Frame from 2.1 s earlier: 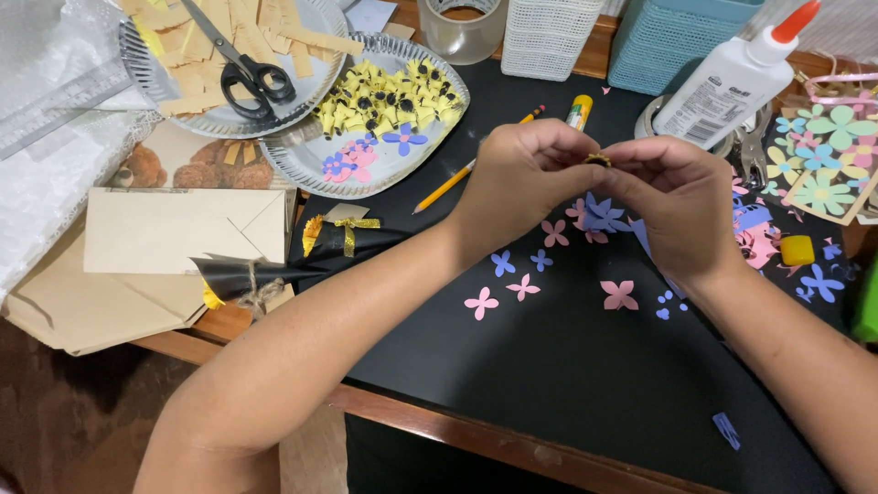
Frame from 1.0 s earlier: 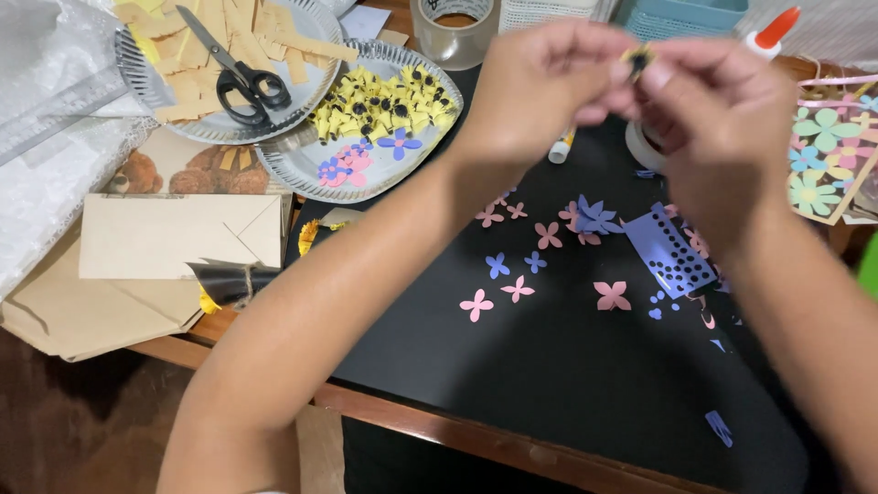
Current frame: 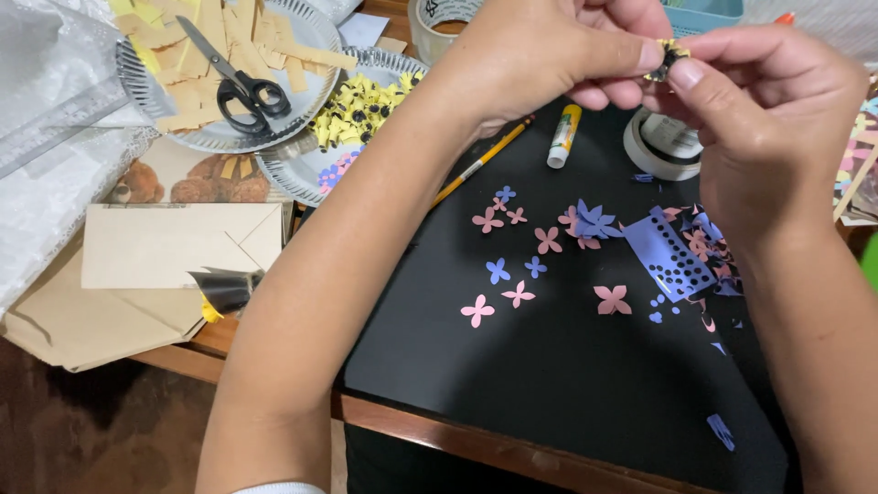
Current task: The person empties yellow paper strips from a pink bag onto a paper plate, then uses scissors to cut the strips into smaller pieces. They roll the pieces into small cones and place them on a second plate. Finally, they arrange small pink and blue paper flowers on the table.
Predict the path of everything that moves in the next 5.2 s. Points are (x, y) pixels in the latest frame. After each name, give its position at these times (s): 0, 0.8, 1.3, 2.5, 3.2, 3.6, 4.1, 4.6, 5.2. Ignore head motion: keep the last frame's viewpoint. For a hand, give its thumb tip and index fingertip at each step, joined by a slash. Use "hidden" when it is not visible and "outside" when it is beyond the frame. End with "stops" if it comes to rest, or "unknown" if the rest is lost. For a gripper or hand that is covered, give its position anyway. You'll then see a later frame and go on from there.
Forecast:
small yellow paper flower with black center: (665, 59) (656, 76) (661, 71) (637, 85) (638, 90) (629, 89) (609, 76) hidden hidden
left hand: (663, 55)/(664, 55) (648, 63)/(649, 67) (669, 85)/(642, 78) (639, 79)/(634, 78) (636, 85)/(625, 80) (624, 86)/(624, 78) (600, 73)/(600, 68) (382, 118)/(385, 139) (404, 175)/(405, 173)
right hand: (675, 61)/(683, 48) (651, 84)/(673, 59) (652, 80)/(663, 63) (649, 84)/(649, 72) (644, 88)/(643, 76) (635, 97)/(642, 78) (609, 115)/(623, 79) (540, 187)/(535, 162) (582, 308)/(562, 265)

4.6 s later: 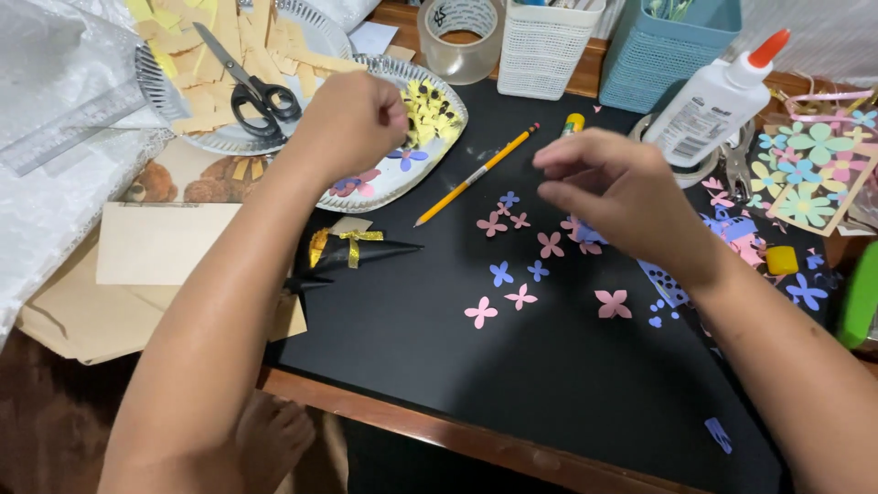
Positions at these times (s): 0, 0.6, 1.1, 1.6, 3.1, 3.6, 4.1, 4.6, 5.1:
left hand: (392, 123)/(394, 144) (412, 179)/(413, 177) (462, 212)/(469, 238) (512, 302)/(516, 295) (500, 273)/(495, 288) (398, 147)/(406, 141) (388, 170)/(406, 145) (393, 179)/(413, 137) (389, 176)/(412, 125)
right hand: (545, 191)/(540, 167) (584, 309)/(565, 268) (603, 319)/(587, 273) (635, 335)/(609, 287) (490, 219)/(477, 183) (442, 172)/(435, 148) (407, 219)/(406, 163) (408, 232)/(422, 152) (401, 248)/(414, 164)

